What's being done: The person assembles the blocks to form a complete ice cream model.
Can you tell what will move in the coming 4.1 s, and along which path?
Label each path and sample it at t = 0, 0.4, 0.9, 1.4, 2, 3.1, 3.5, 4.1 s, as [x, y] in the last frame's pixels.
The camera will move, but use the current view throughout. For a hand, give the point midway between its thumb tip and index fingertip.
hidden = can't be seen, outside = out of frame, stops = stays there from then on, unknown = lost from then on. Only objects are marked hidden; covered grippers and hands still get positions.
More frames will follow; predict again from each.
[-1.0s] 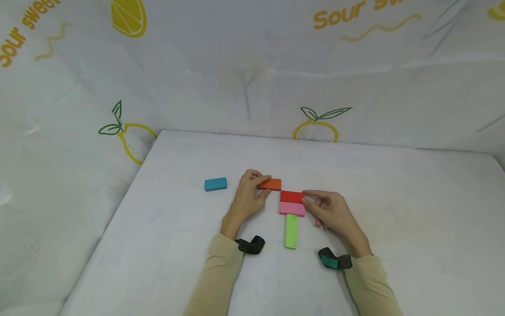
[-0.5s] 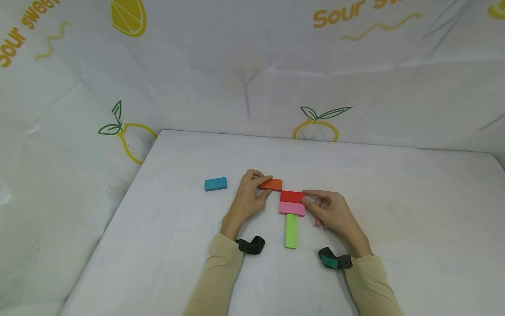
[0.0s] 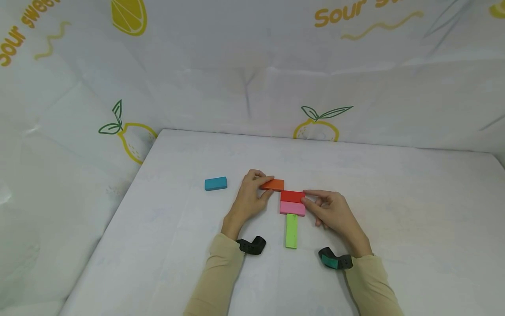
left hand: [278, 185] [279, 184] [268, 180] [268, 182] [271, 183] [276, 183] stops

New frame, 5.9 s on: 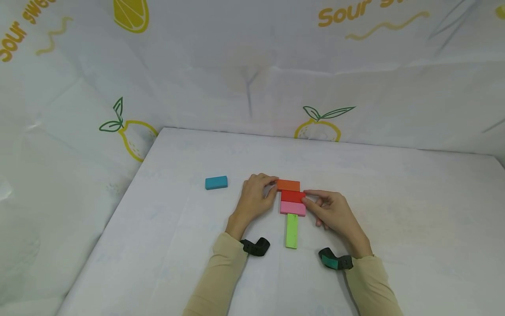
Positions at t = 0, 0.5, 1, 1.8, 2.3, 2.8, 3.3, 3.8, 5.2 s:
left hand: [283, 184] [286, 185] [287, 185] [287, 185] [288, 185] [288, 185] [287, 185] [287, 185] [242, 176]

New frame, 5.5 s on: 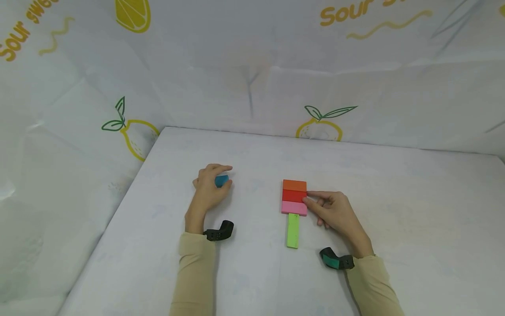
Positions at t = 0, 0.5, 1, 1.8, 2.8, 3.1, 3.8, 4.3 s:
blue block: [221, 181] [221, 181] [218, 182] [217, 181] [234, 178] [240, 177] [265, 175] [271, 173]
left hand: [237, 176] [231, 178] [227, 180] [224, 182] [241, 177] [247, 177] [272, 176] [278, 173]

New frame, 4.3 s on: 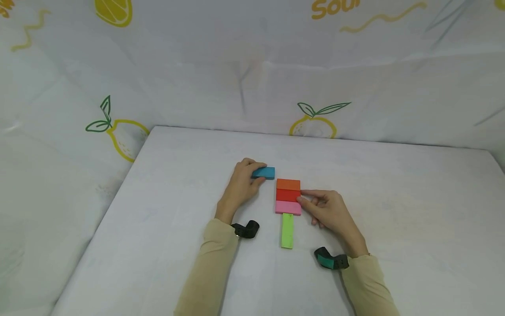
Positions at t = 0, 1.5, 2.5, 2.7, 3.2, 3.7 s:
blue block: [264, 173] [272, 174] [282, 174] [282, 174] [287, 174] [288, 175]
left hand: [271, 172] [269, 172] [278, 171] [278, 171] [283, 173] [284, 172]

